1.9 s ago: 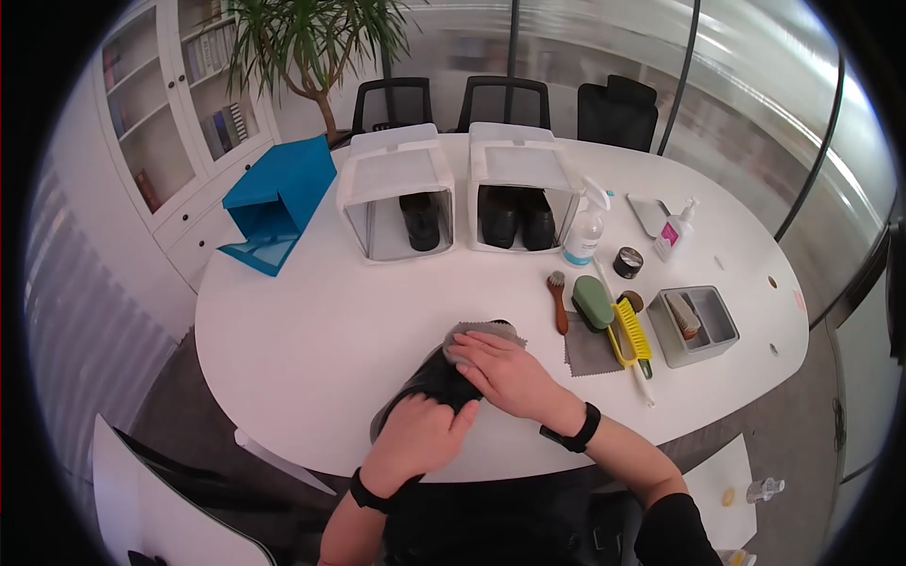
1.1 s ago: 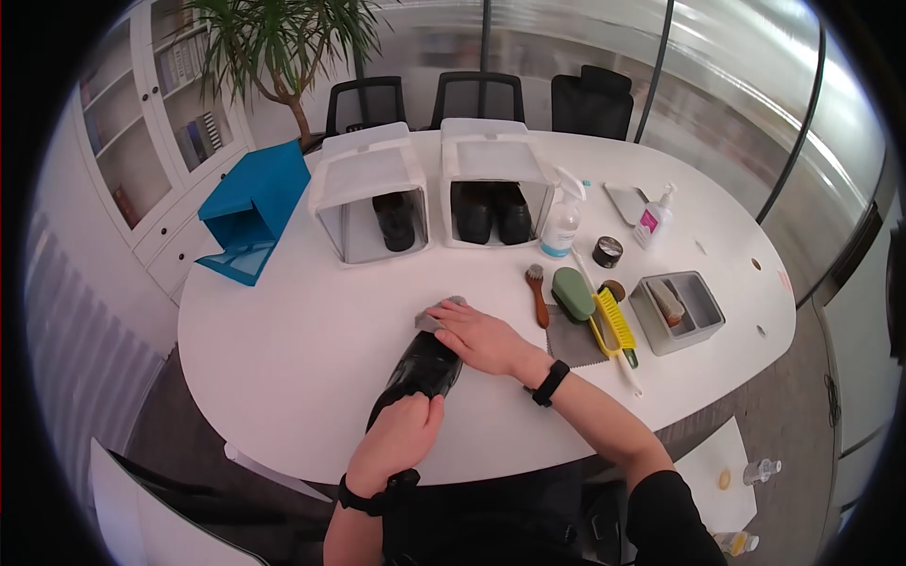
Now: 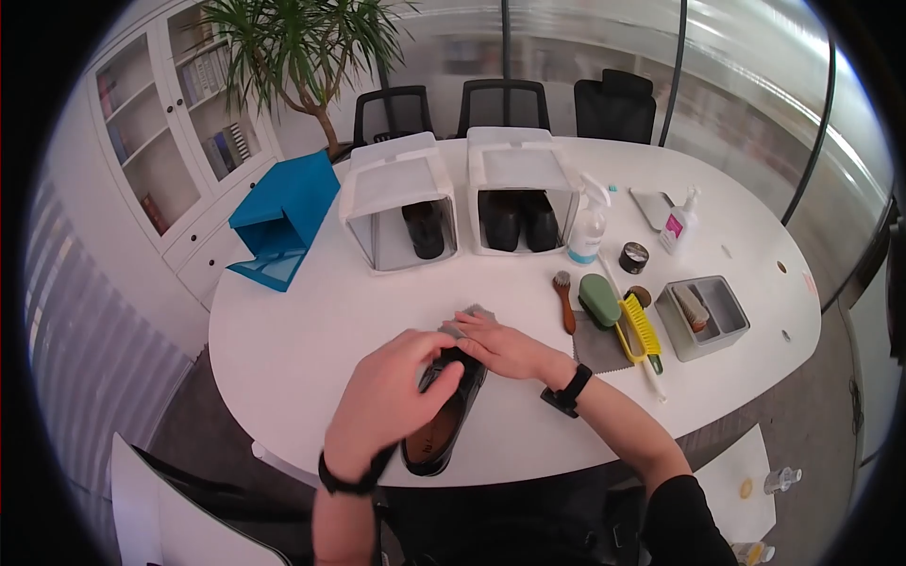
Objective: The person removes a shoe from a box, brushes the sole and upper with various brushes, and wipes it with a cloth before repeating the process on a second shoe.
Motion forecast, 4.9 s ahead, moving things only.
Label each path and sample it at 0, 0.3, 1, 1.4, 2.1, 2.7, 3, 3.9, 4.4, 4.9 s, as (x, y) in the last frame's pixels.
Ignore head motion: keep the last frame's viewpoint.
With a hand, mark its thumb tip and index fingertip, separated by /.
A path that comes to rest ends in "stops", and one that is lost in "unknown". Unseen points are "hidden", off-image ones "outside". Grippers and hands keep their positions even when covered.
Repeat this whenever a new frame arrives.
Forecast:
gray polishing cloth: (466, 324) (466, 335) (441, 348) (434, 347) (446, 324) (440, 341) (424, 379) (444, 340) (427, 349) (435, 324)
left hand: (456, 370)/(446, 355) (467, 417)/(480, 396) (487, 406)/(489, 396) (490, 401)/(487, 397) (486, 401)/(483, 400) (491, 422)/(492, 424) (490, 421)/(486, 425) (491, 414)/(491, 419) (493, 415)/(493, 421) (492, 403)/(494, 411)
right hand: (464, 346)/(452, 329) (476, 354)/(464, 340) (452, 356)/(444, 353) (439, 356)/(445, 357) (462, 342)/(453, 318) (465, 353)/(451, 348) (436, 363)/(431, 363) (473, 349)/(466, 360) (448, 349)/(442, 348) (455, 336)/(453, 334)

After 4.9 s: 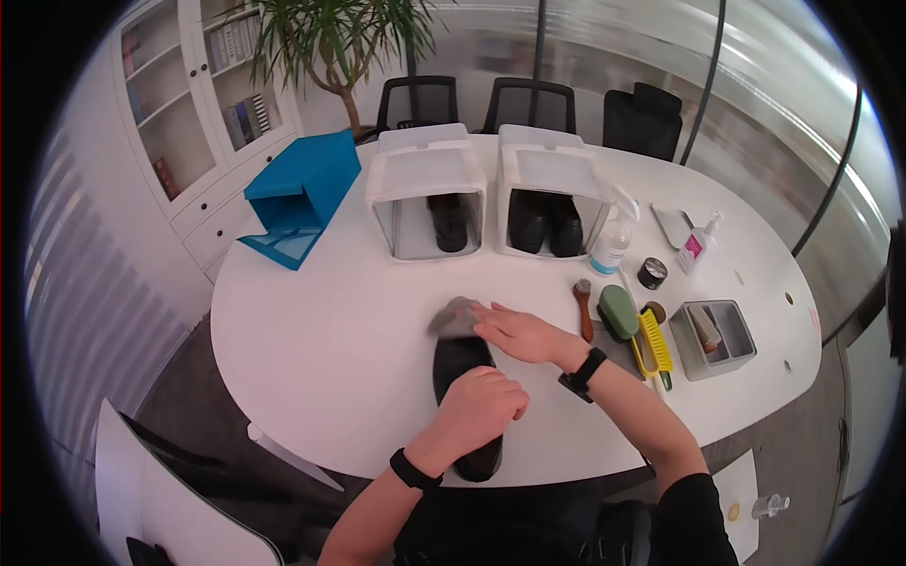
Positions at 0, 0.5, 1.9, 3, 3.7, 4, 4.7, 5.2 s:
black leather lace-up shoe: (466, 388) (470, 391) (474, 357) (489, 359) (469, 394) (467, 388) (491, 403) (498, 399)
gray polishing cloth: (457, 320) (507, 369) (539, 337) (486, 424) (466, 336) (475, 296) (497, 356) (509, 367)
left hand: (511, 406)/(512, 414) (499, 384)/(516, 383) (482, 392)/(473, 351) (474, 332)/(463, 357) (456, 352)/(441, 372) (453, 348)/(435, 373) (485, 373)/(478, 371) (499, 391)/(484, 372)
right hand: (477, 335)/(473, 332) (527, 365)/(503, 380) (556, 339)/(541, 347) (502, 475)/(489, 440) (497, 369)/(481, 341) (484, 306)/(482, 306) (516, 384)/(517, 389) (530, 396)/(517, 381)

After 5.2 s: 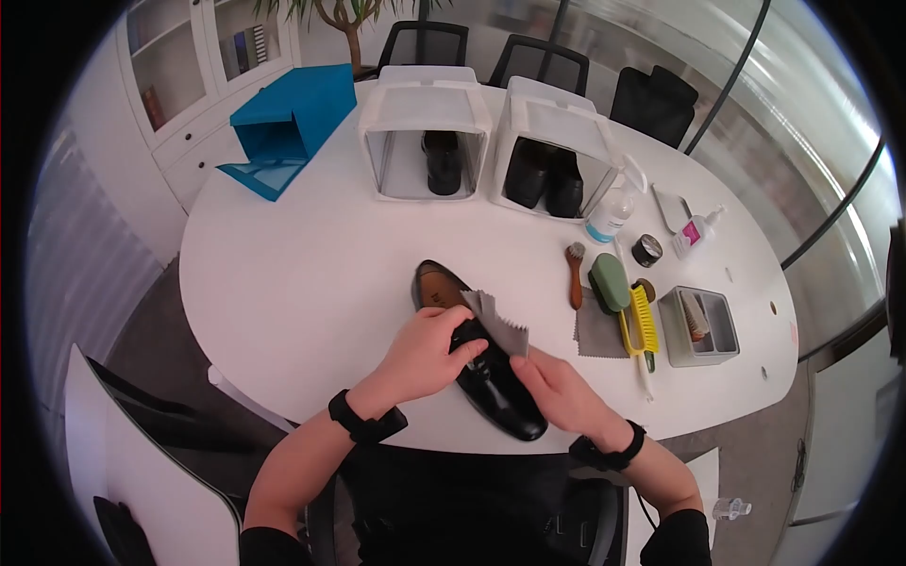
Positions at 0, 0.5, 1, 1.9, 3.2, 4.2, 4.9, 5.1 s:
black leather lace-up shoe: (480, 357) (478, 325) (483, 323) (487, 320) (486, 310) (465, 248) (450, 298) (448, 278)
gray polishing cloth: (497, 323) (506, 314) (537, 312) (552, 320) (504, 281) (510, 237) (536, 222) (432, 333)
left hand: (482, 348)/(467, 326) (472, 307)/(456, 305) (473, 341)/(469, 304) (481, 329)/(461, 309) (464, 307)/(483, 305) (466, 315)/(483, 324) (496, 362)/(504, 328) (481, 360)/(494, 331)
right hand: (517, 357)/(503, 339) (506, 356)/(505, 316) (518, 355)/(522, 320) (530, 352)/(544, 329) (506, 302)/(497, 277) (514, 284)/(497, 258) (539, 270)/(531, 238) (477, 363)/(447, 346)

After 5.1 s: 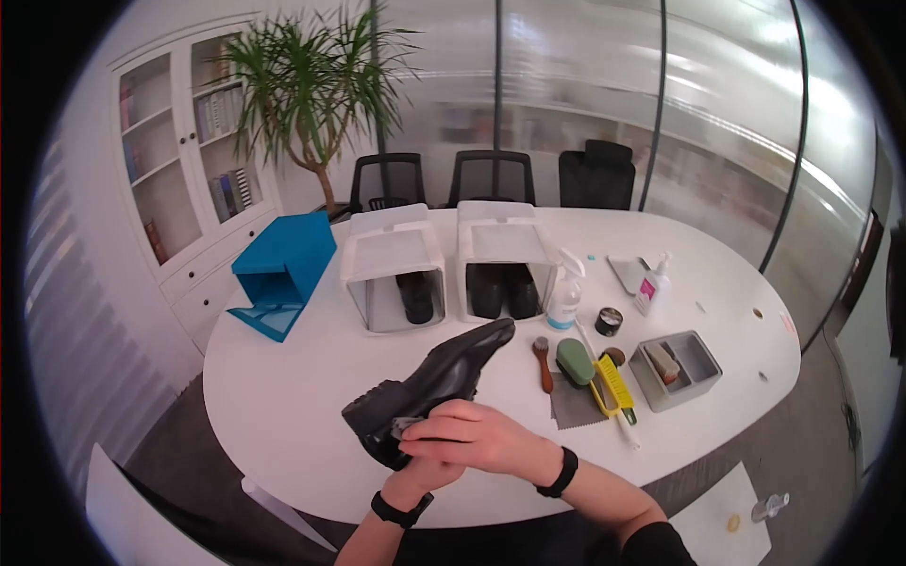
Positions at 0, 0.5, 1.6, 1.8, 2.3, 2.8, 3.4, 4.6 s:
black leather lace-up shoe: (425, 391) (430, 395) (406, 399) (415, 408) (442, 387) (442, 397) (465, 398) (414, 382)
gray polishing cloth: (409, 427) (517, 320) (434, 386) (479, 342) (444, 382) (450, 386) (499, 341) (478, 343)
left hand: (463, 447)/(468, 423) (459, 443)/(463, 408) (398, 464)/(390, 438) (406, 459)/(404, 432) (377, 424)/(410, 401) (369, 430)/(402, 409) (429, 433)/(450, 413) (410, 420)/(412, 401)
right hand: (446, 444)/(418, 433) (518, 324)/(527, 309) (458, 407)/(441, 394) (495, 352)/(489, 335) (452, 398)/(443, 384) (466, 413)/(451, 398) (499, 348)/(488, 347) (490, 333)/(484, 322)

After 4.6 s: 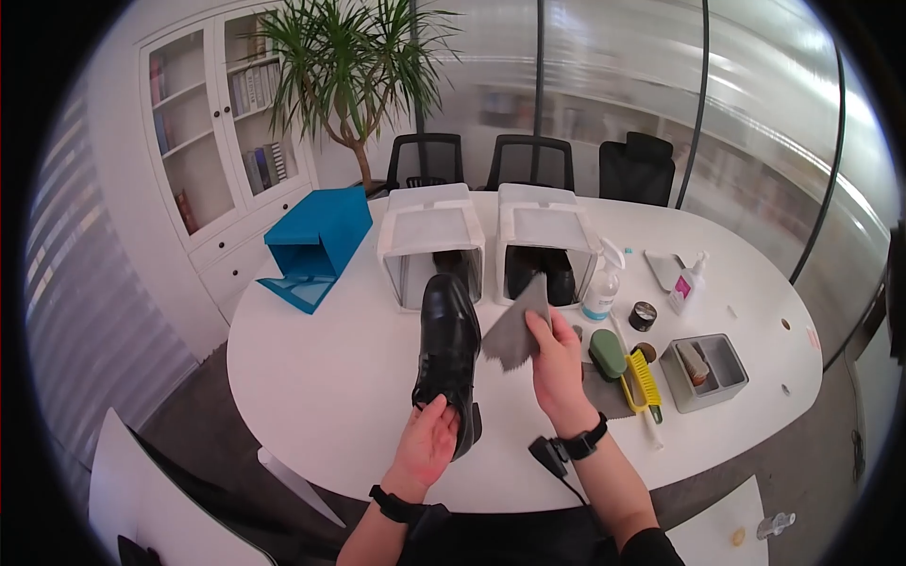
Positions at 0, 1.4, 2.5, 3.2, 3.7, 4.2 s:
black leather lace-up shoe: (447, 361) (446, 347) (429, 369) (436, 384) (422, 380) (425, 374)
gray polishing cloth: (517, 325) (450, 362) (453, 412) (444, 347) (460, 418) (484, 447)
left hand: (440, 400)/(443, 381) (402, 383)/(428, 372) (379, 381)/(417, 372) (419, 398)/(438, 377) (399, 389)/(425, 375) (390, 383)/(419, 366)
right hand: (530, 317)/(525, 305) (481, 402)/(443, 378) (481, 461)/(449, 436) (456, 395)/(449, 350) (482, 461)/(456, 437) (517, 471)/(492, 464)

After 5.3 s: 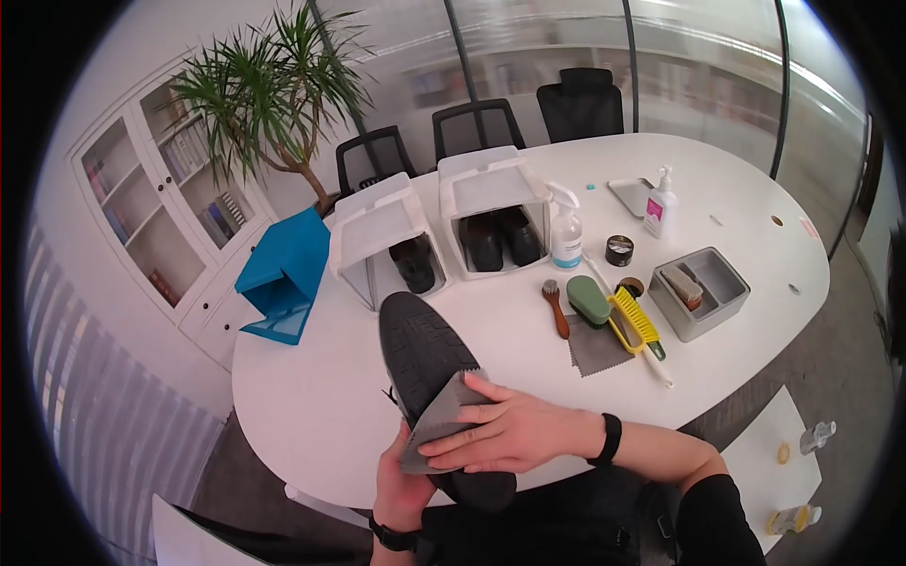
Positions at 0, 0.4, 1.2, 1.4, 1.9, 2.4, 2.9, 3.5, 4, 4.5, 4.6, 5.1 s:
black leather lace-up shoe: (440, 396) (456, 412) (409, 366) (434, 380) (431, 409) (465, 402) (436, 393) (463, 369) (404, 376) (405, 378) (405, 375) (411, 362)
gray polishing cloth: (443, 420) (433, 361) (416, 405) (417, 355) (426, 350) (393, 425) (469, 332) (472, 285) (486, 426) (495, 347) (501, 348) (508, 348)
left hand: (395, 423)/(430, 409) (415, 426)/(446, 415) (371, 424)/(398, 397) (411, 440)/(432, 422) (469, 449)/(453, 462) (471, 435)/(467, 424) (470, 436)/(453, 448) (426, 388)/(447, 367) (380, 367)/(394, 354) (450, 358)/(425, 362) (463, 367)/(423, 358) (453, 402)/(435, 394)
right hand: (471, 464)/(435, 460) (464, 394)/(431, 393) (452, 442)/(414, 435) (453, 392)/(418, 382) (445, 378)/(420, 363) (407, 460)/(390, 458) (497, 358)/(470, 349) (490, 332)/(474, 298) (514, 426)/(490, 425) (505, 317)/(491, 316) (509, 318)/(495, 316) (516, 319)/(504, 317)

